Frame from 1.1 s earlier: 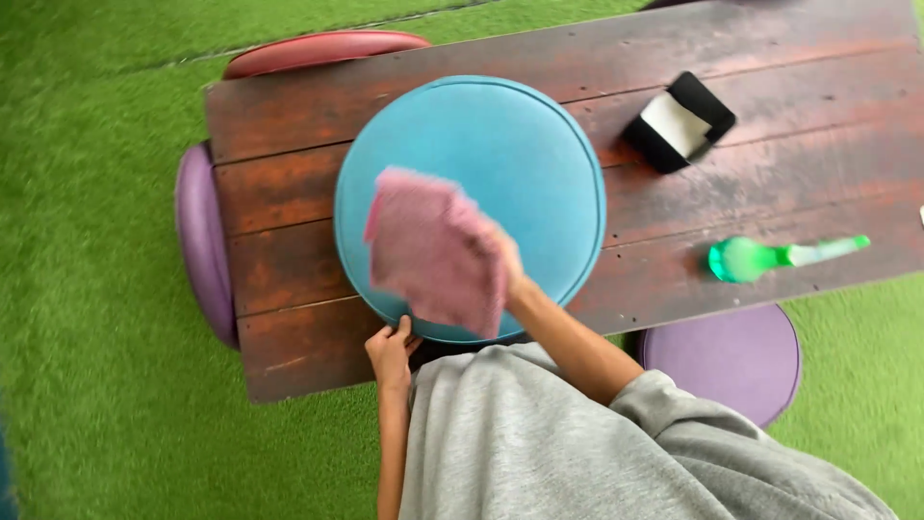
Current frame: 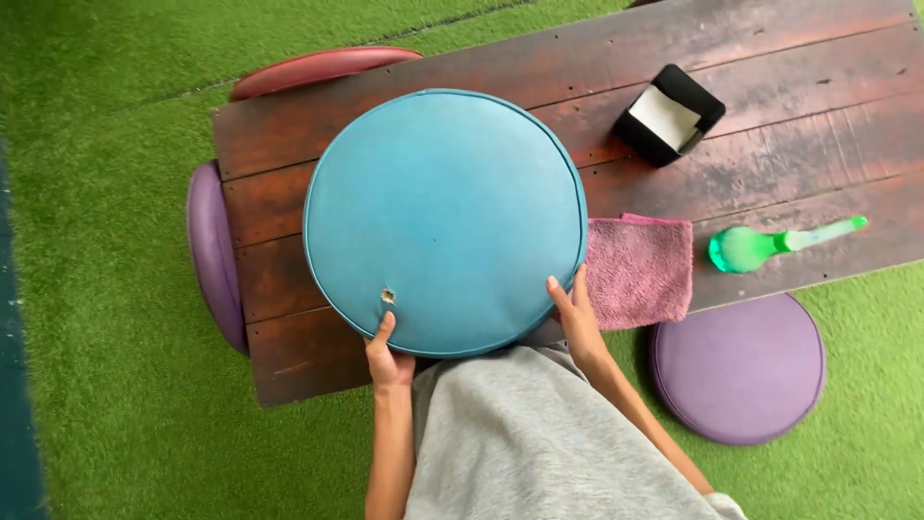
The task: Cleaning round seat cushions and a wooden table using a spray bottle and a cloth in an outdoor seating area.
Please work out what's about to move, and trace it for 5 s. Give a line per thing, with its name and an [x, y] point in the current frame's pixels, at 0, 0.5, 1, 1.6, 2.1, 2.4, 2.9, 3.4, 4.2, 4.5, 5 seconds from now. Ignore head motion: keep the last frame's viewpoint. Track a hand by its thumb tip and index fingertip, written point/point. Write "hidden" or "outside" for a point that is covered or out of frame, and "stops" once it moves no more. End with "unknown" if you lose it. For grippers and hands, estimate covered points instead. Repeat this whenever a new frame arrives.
round teal seat cushion: [445, 222] [495, 36] outside outside outside outside outside stops
round purple seat cushion: [738, 364] [738, 364] [738, 364] [738, 364] [738, 364] [738, 364] [738, 364] [738, 364] [738, 364] [782, 356] outside
left hand: [391, 315]/[376, 293] [395, 231]/[398, 185] [879, 62]/[872, 53] [783, 157]/[801, 123] [787, 149]/[803, 117] [783, 153]/[797, 122] [781, 154]/[796, 122] [783, 149]/[795, 120] [769, 162]/[792, 134] [758, 161]/[781, 133] [800, 126]/[757, 136]
right hand: [556, 279]/[588, 262] [641, 189]/[630, 154] outside outside outside outside outside [853, 352]/[849, 404] [692, 360]/[659, 352] [720, 368]/[702, 364] [911, 455]/[886, 445]

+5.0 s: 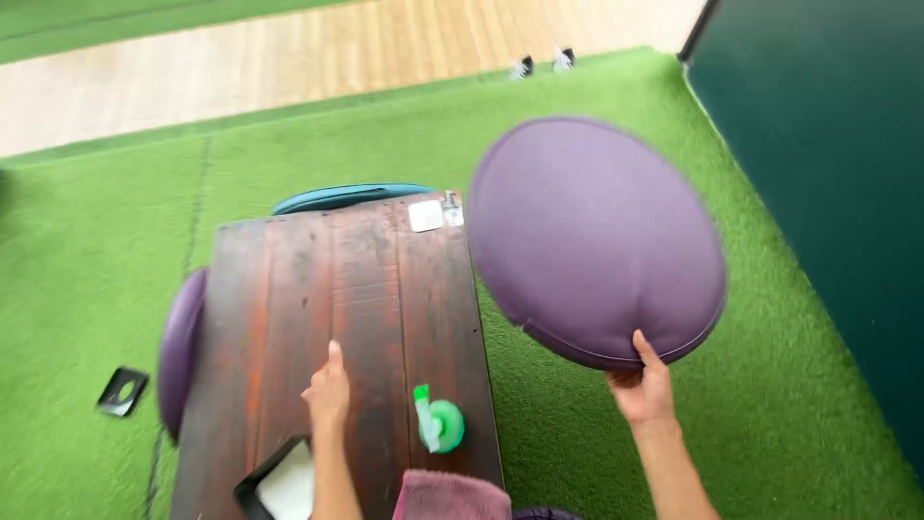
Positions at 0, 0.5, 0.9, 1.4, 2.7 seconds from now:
round purple seat cushion: [596, 243] outside outside outside outside
green spray bottle: [439, 422] [439, 422] [439, 422] [439, 422] outside
left hand: [334, 337]/[341, 344] outside outside outside outside
right hand: [642, 314]/[634, 312] outside/[366, 505] outside outside outside

